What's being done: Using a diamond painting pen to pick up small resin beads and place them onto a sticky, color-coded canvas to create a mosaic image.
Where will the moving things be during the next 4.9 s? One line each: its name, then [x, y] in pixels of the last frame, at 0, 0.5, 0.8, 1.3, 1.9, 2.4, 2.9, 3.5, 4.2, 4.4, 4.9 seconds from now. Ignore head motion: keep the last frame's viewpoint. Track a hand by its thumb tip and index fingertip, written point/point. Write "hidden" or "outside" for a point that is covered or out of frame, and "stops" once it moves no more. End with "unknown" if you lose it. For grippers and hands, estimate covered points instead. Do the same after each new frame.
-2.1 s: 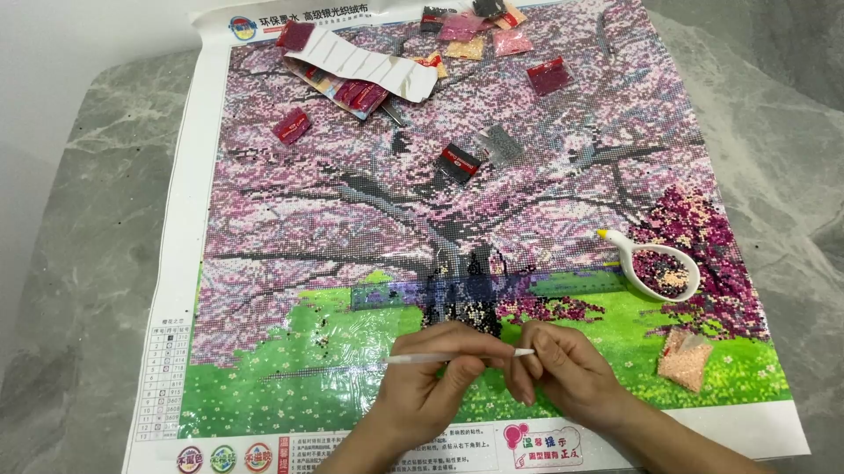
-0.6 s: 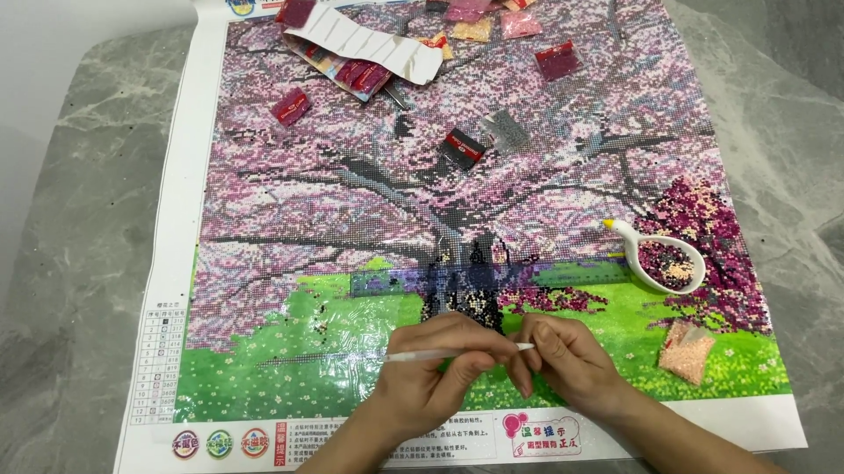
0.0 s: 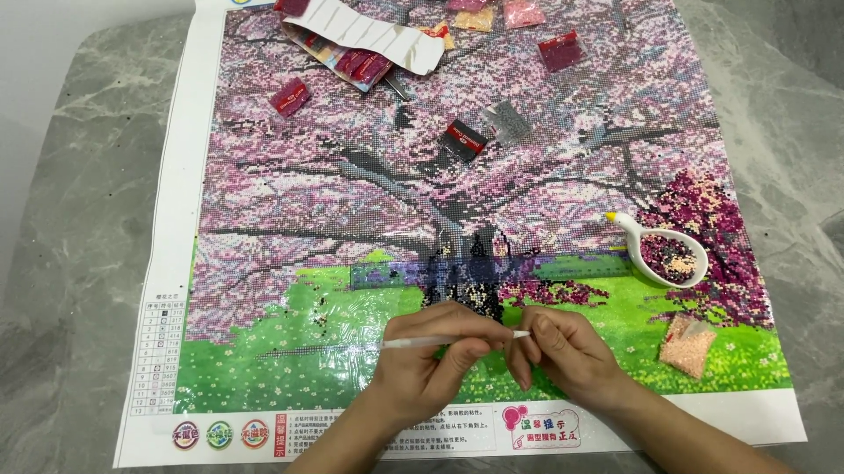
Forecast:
left hand: [483, 340]/[507, 331] [479, 336]/[501, 333] [481, 335]/[502, 333] [483, 335]/[503, 337] [479, 333]/[501, 339] [479, 335]/[500, 340] [482, 335]/[502, 343] [489, 343]/[508, 347] [485, 335]/[503, 339] [482, 335]/[501, 337] [472, 325]/[494, 326]

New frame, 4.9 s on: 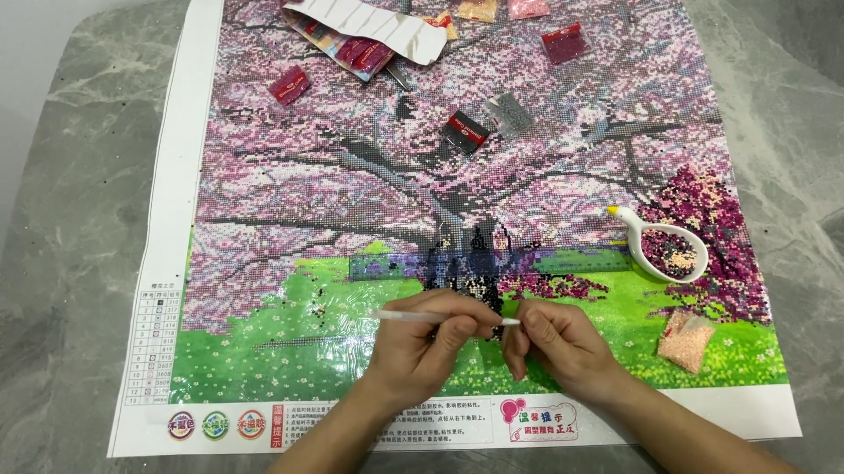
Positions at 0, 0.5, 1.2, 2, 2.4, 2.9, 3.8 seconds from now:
white diamond painting pen: [447, 319] [446, 312] [448, 313] [446, 304] stops
left hand: [472, 316]/[494, 317] [470, 311]/[493, 312] [472, 315]/[495, 318] [469, 301]/[495, 312] [465, 297]/[494, 314] stops

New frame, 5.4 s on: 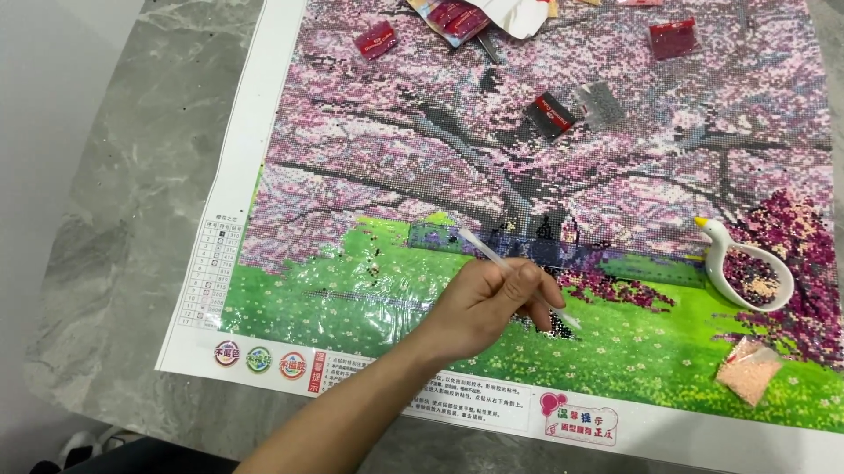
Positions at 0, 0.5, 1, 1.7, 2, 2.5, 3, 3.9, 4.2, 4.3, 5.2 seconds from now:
white diamond painting pen: [517, 276] [515, 277] [268, 321] [259, 331] [265, 330] [264, 327] [252, 324] [252, 325] [237, 327] [233, 329] [229, 332]
left hand: [537, 270]/[560, 303] [538, 273]/[561, 307] [320, 309]/[334, 295] [291, 312]/[298, 299] [294, 311]/[297, 296] [294, 311]/[297, 297] [283, 311]/[291, 298] [284, 311]/[289, 298] [266, 312]/[276, 299] stops

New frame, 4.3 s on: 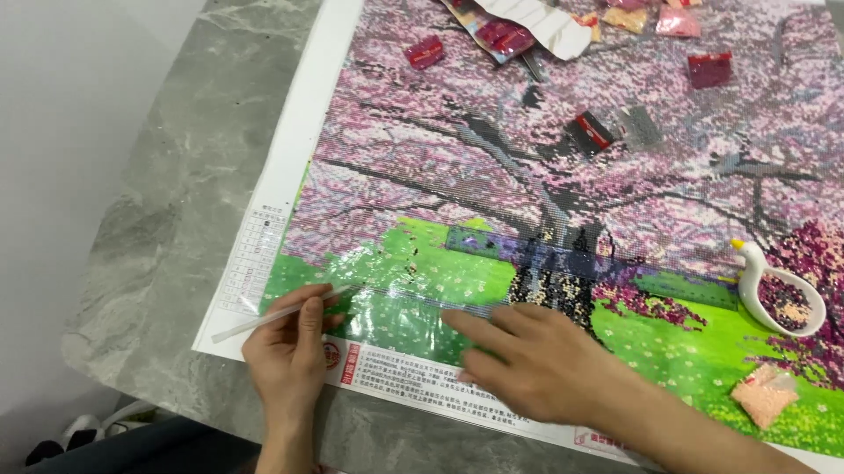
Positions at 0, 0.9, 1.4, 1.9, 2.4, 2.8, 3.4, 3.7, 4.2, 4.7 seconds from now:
white diamond painting pen: [287, 311] [286, 313] [266, 322] [536, 321] [541, 328] [546, 328] [546, 327] stops
left hand: [315, 299]/[325, 289] [317, 299]/[327, 287] [303, 307]/[318, 297] [597, 331]/[605, 317] [604, 336]/[607, 323] [608, 336]/[606, 323] [610, 333]/[610, 318] [605, 326]/[606, 314] [612, 333]/[611, 318] [613, 330]/[612, 316]
right hand: [459, 376]/[484, 360] [387, 293]/[376, 285] [533, 283]/[529, 302] [719, 356]/[702, 386] [746, 368]/[718, 390] [733, 371]/[705, 387] [732, 373]/[699, 388] [723, 367]/[698, 386] [709, 363]/[693, 383] [705, 362]/[689, 384]

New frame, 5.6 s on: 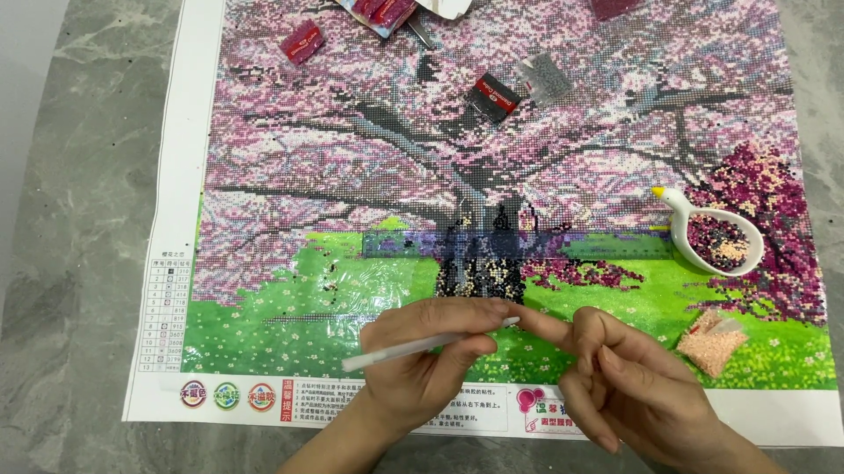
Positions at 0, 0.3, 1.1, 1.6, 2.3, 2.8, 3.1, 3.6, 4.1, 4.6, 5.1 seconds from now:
white diamond painting pen: [431, 342] [425, 323] [437, 311] [343, 320] [373, 348] [371, 351] [382, 370] [343, 327] [372, 320] [385, 318] [399, 325]
left hand: [491, 342]/[498, 318] [475, 330]/[489, 313] [458, 326]/[479, 325] [390, 340]/[406, 331] [427, 344]/[419, 330] [432, 345]/[423, 329] [452, 357]/[445, 337] [404, 326]/[400, 308] [412, 323]/[401, 309] [416, 325]/[410, 314] [436, 337]/[426, 320]
right hand: [601, 353]/[594, 373] [603, 347]/[595, 367] [591, 319]/[580, 340] [569, 323]/[563, 346] [548, 331]/[542, 347] [543, 331]/[539, 346] [541, 334]/[538, 348] [539, 331]/[537, 346] [534, 327]/[529, 341] [532, 330]/[526, 341] [529, 341]/[526, 355]

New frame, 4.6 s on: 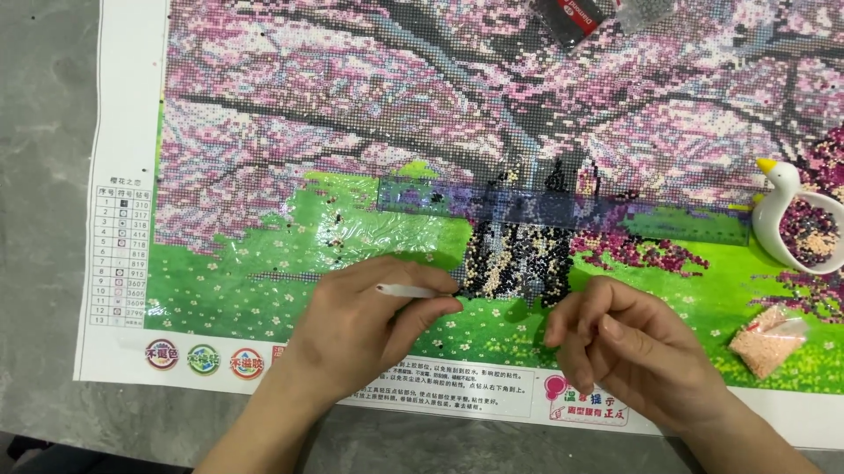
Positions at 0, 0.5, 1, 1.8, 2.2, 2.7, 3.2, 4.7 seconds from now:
white diamond painting pen: [414, 292] [433, 302] [447, 311] [461, 314] [463, 314] [466, 317] [470, 325] [451, 325]
left hand: [455, 305]/[446, 290] [478, 322]/[468, 300] [502, 325]/[494, 302] [507, 323]/[500, 301] [508, 321]/[504, 301] [512, 323]/[508, 304] [514, 325]/[511, 312] [504, 320]/[498, 303]
right hand: [598, 323]/[587, 334] [591, 335]/[582, 349] [564, 365]/[555, 370] [547, 380]/[542, 383] [542, 385]/[540, 386] [541, 388]/[538, 388] [539, 387]/[537, 387] [531, 391]/[532, 392]

